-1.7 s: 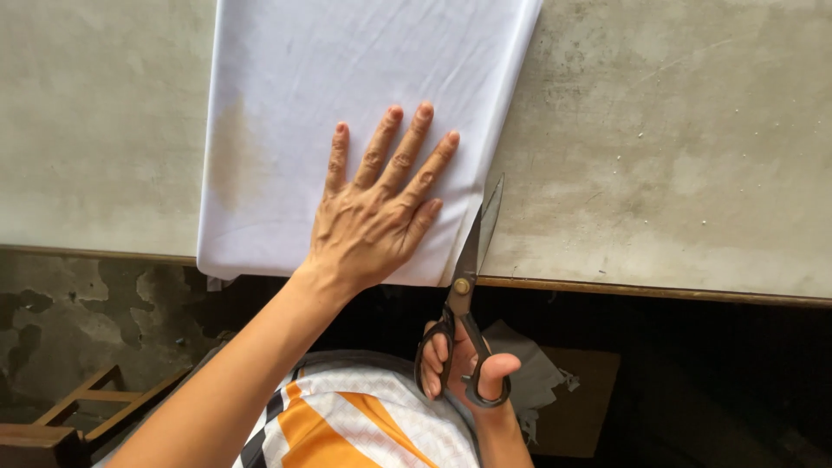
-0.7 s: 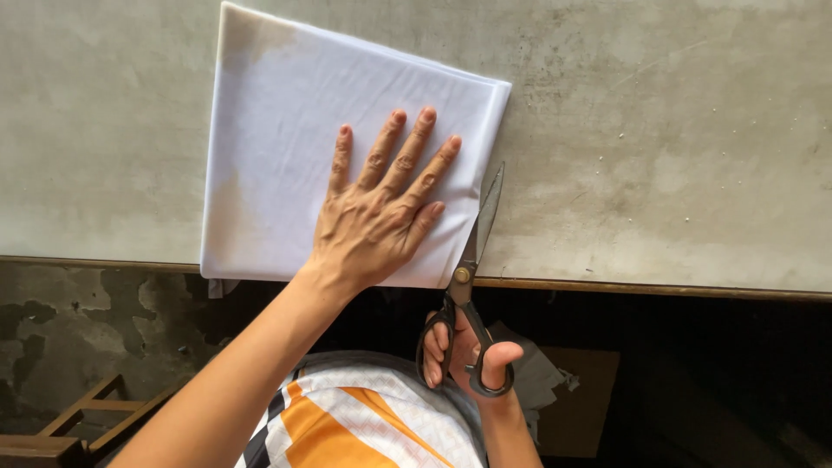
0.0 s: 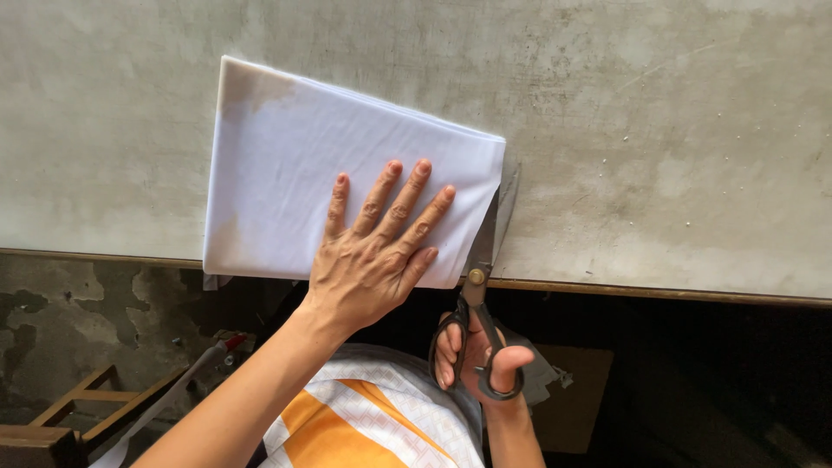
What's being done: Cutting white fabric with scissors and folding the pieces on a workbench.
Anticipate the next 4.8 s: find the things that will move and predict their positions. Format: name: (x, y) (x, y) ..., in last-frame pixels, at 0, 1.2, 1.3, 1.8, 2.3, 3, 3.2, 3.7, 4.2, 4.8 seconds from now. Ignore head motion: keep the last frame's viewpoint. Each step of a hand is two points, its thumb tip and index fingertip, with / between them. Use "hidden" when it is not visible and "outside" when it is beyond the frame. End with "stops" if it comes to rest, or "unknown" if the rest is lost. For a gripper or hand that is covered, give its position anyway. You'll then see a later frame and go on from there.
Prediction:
black-handled tailor scissors: (476, 278) (807, 194) (775, 227) (548, 273) (457, 320) (441, 317) (438, 310) (438, 306) (439, 337) (438, 328)
folded white fabric with two brown stains: (345, 185) outside outside outside (305, 10) (315, 109) (310, 117) (315, 125) (315, 135) (320, 143)
left hand: (436, 248)/(450, 192) outside outside (385, 81)/(379, 79) (401, 88)/(376, 8) (433, 151)/(431, 87) (432, 152)/(429, 90) (433, 168)/(432, 104) (432, 175)/(431, 115) (437, 199)/(438, 138)
right hand: (524, 357)/(456, 348) (737, 263)/(740, 266) (716, 302)/(686, 306) (528, 356)/(516, 353) (521, 412)/(448, 390) (501, 397)/(432, 379) (501, 393)/(431, 378) (500, 389)/(429, 373) (501, 414)/(430, 401) (501, 404)/(426, 390)

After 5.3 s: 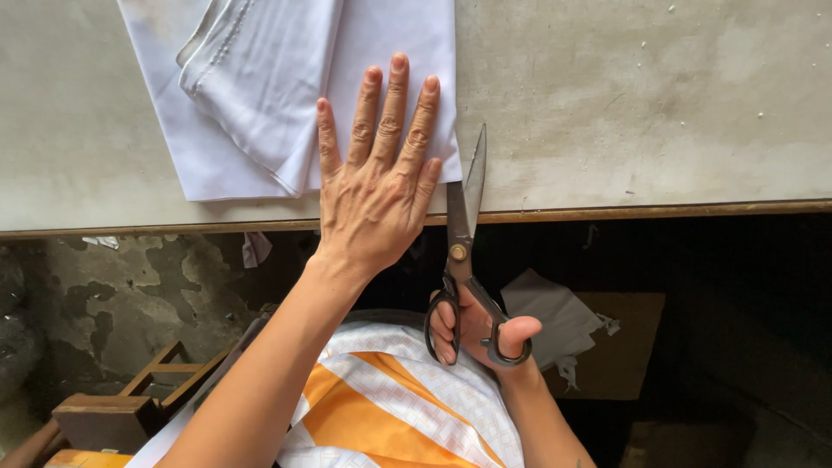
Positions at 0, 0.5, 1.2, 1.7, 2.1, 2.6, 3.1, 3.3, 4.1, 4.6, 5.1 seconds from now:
black-handled tailor scissors: (459, 254) (466, 260) (465, 252) (468, 246) (471, 244) (473, 243) (482, 235) (478, 223) (480, 238) (485, 223) (488, 223)
folded white fabric with two brown stains: (299, 72) (306, 72) (317, 75) (323, 58) (331, 58) (335, 66) (340, 71) (341, 67) (341, 56) (343, 67) (346, 86)
left hand: (439, 157)/(433, 87) (440, 177)/(439, 107) (439, 212)/(448, 151) (432, 125)/(423, 44) (431, 141)/(424, 60) (436, 182)/(434, 108) (450, 116)/(448, 30) (450, 129)/(451, 48) (391, 29)/outside (451, 111)/(456, 32) (447, 152)/(455, 81)
right hand: (537, 330)/(447, 322) (537, 332)/(459, 328) (521, 324)/(464, 327) (525, 320)/(464, 324) (520, 320)/(466, 324) (531, 321)/(466, 323) (546, 316)/(469, 316) (539, 306)/(467, 308) (532, 319)/(473, 322) (547, 304)/(476, 308) (545, 302)/(480, 310)

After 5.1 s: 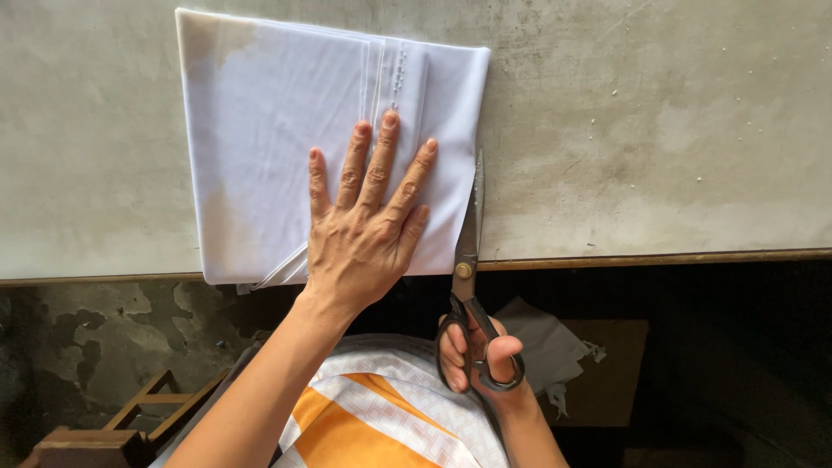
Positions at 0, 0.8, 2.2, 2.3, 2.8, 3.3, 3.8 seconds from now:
black-handled tailor scissors: (463, 272) (474, 253) outside outside outside stops
folded white fabric with two brown stains: (331, 156) (333, 178) outside outside outside (305, 8) (308, 49)
left hand: (425, 207)/(430, 146) (424, 237)/(434, 185) outside (193, 10)/outside (92, 7)/outside outside outside
right hand: (516, 346)/(460, 349) (529, 330)/(473, 334) outside outside (519, 115)/(510, 113) unknown

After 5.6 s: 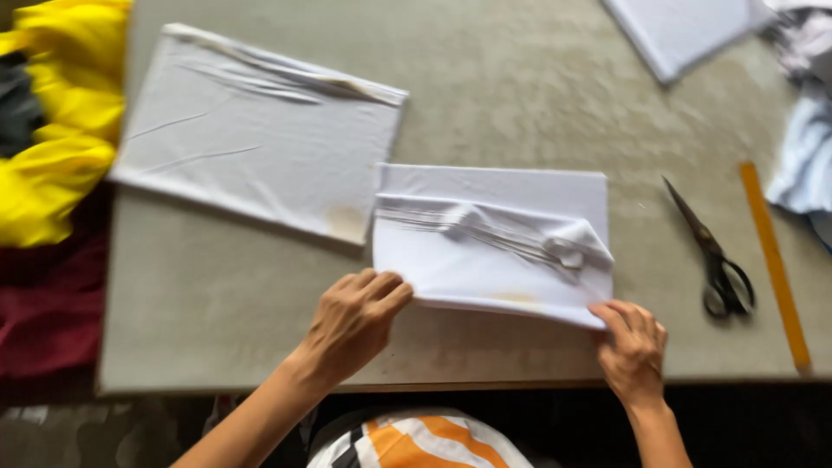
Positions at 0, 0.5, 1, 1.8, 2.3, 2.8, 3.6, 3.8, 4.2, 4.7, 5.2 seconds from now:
folded white fabric with two brown stains: (491, 242) (254, 296) outside (248, 108) (226, 110) stops
folded plain white fabric: (682, 29) (682, 29) (682, 29) (682, 29) (682, 29) (571, 151) (488, 227) (475, 226) (483, 210) (491, 189) (503, 184)
left hand: (377, 296)/(405, 299) (89, 184)/(51, 203) outside (222, 96)/(219, 56) (652, 51)/(655, 21) (536, 244)/(544, 206) (429, 127)/(441, 123) (422, 129)/(427, 128) (406, 138)/(413, 137) (396, 119)/(403, 115) (391, 113)/(401, 104)

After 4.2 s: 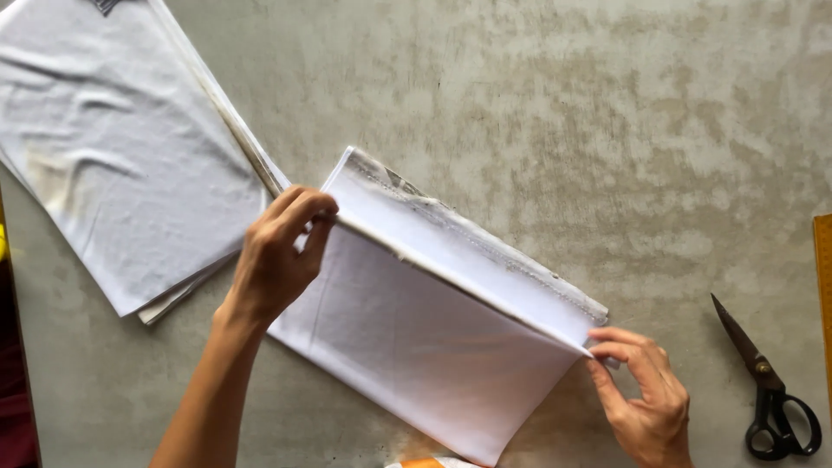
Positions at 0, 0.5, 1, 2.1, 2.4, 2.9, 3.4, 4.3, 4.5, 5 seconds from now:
black-handled tailor scissors: (764, 373) (764, 373) (764, 373) (764, 373) (764, 373) (755, 371) (692, 392) (571, 434) (568, 417) (563, 397)
folded plain white fabric: (429, 319) (435, 300) (447, 305) (413, 221) (415, 227) (413, 230) (425, 241) (416, 243) stops
yellow ruler: (826, 299) (826, 299) (826, 299) (830, 313) (818, 317) outside stops
left hand: (327, 214)/(333, 217) (303, 198)/(308, 199) (293, 195)/(303, 185) (534, 244)/(536, 185) (537, 302)/(549, 259) (503, 279)/(500, 238) (523, 303)/(522, 242) (524, 307)/(522, 247) stops
right hand: (589, 360)/(592, 355) (619, 352)/(623, 346) (628, 375)/(634, 365) (806, 417)/outside (815, 408)/outside (743, 427)/(763, 397) unknown

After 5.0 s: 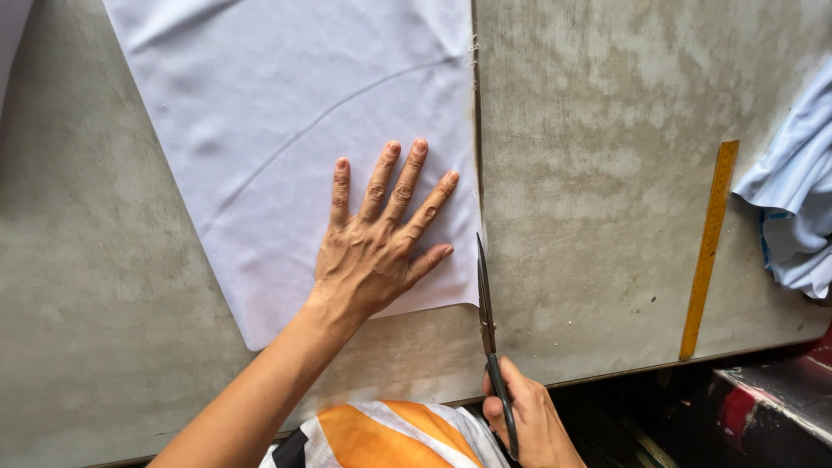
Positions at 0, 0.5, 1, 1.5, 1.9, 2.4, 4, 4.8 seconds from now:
black-handled tailor scissors: (489, 335) (489, 310) (487, 288) (486, 261) (486, 232) (484, 181) (476, 57) (696, 133)
folded plain white fabric: (318, 156) (319, 162) (321, 165) (319, 158) (320, 153) (313, 137) (308, 120) (307, 126)
narrow white fabric strip: hidden hidden hidden hidden hidden (457, 179) (457, 179) (502, 86)
left hand: (453, 246)/(457, 175) (456, 246)/(460, 176) (455, 247)/(459, 175) (457, 248)/(460, 175) (457, 248)/(459, 174) (443, 17)/outside (434, 28)/outside (503, 178)/(503, 53)
right hand: (494, 397)/(493, 401) (483, 369)/(494, 383) (488, 356)/(495, 366) (498, 331)/(494, 342) (501, 298)/(492, 315) (494, 252)/(494, 277) (490, 143)/(507, 188) (650, 210)/(660, 217)

